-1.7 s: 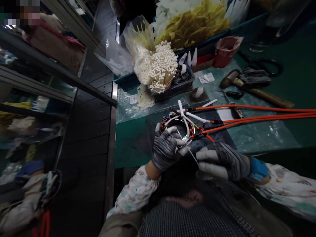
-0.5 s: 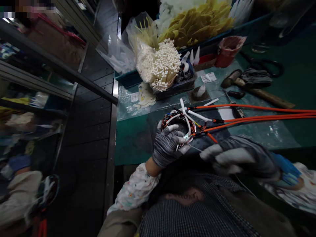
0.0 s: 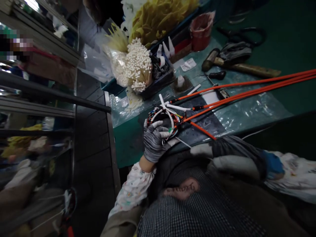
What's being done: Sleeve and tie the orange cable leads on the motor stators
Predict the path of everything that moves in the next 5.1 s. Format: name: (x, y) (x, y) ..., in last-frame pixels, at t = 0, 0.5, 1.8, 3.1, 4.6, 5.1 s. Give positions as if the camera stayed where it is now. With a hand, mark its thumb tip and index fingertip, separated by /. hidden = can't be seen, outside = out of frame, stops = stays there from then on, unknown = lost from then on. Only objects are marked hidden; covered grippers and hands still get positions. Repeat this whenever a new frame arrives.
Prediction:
right hand: (204, 162)/(185, 154) (208, 171)/(195, 169) (159, 124)/(160, 126) (166, 134)/(162, 135) unknown

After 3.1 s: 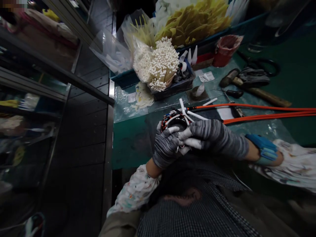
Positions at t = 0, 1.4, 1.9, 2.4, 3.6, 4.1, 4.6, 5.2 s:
motor stator with orange cable leads: (176, 127) (177, 127) (178, 127) (179, 129) (187, 143) (198, 141) (202, 135) (202, 133)
left hand: (189, 144)/(183, 143) (184, 141)/(183, 143) (186, 141)/(184, 144) (162, 115)/(167, 115) (194, 158)/(191, 132) (196, 152)/(196, 130) (199, 149)/(203, 127) (202, 147)/(200, 124)

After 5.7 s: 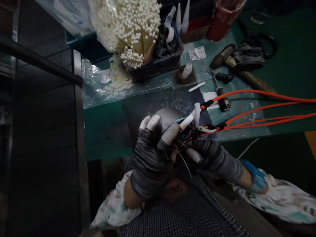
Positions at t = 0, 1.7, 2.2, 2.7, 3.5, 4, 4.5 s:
motor stator with orange cable leads: (176, 128) (168, 126) (175, 124) (181, 121) (187, 123) (185, 124) hidden
small white glue bottle: (187, 71) (186, 70) (189, 54) (195, 84) (206, 141) (209, 143) (195, 157)
left hand: (172, 144)/(175, 128) (173, 128)/(169, 110) (185, 113)/(177, 106) (192, 107)/(180, 105) (190, 123)/(189, 105) (188, 130)/(183, 108) unknown
right hand: (187, 149)/(179, 147) (191, 69)/(193, 54) (187, 60)/(191, 57) unknown

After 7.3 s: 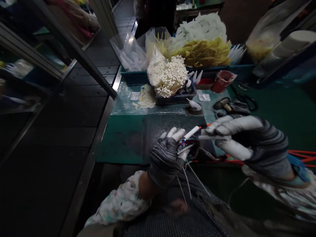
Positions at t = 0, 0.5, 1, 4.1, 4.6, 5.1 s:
motor stator with orange cable leads: (184, 145) (187, 148) (190, 147) hidden hidden (56, 124)
left hand: (187, 147)/(187, 132) (186, 148)/(187, 133) (177, 140)/(180, 132) (65, 184)/(73, 161) unknown
right hand: (216, 139)/(222, 137) (204, 151)/(198, 146) (209, 143)/(212, 128) (78, 163)/(76, 158) (201, 126)/(195, 122) (190, 108)/(193, 100)

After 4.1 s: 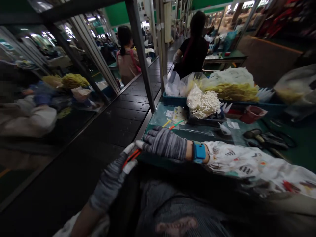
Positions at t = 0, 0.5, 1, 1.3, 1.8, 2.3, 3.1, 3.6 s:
motor stator with orange cable leads: (133, 155) (154, 130) (165, 117) stops
small white glue bottle: (225, 130) (225, 130) (226, 128) (231, 128) (221, 142) (219, 142) (217, 136) (215, 140)
grey striped cloth rag: (274, 141) (274, 141) (274, 141) (274, 141) (277, 139) (254, 136) (221, 132) (219, 133)
right hand: (144, 147)/(140, 144) (235, 146)/(227, 142) (220, 131)/(222, 125) (224, 130)/(225, 128) (260, 132)/(259, 129) unknown

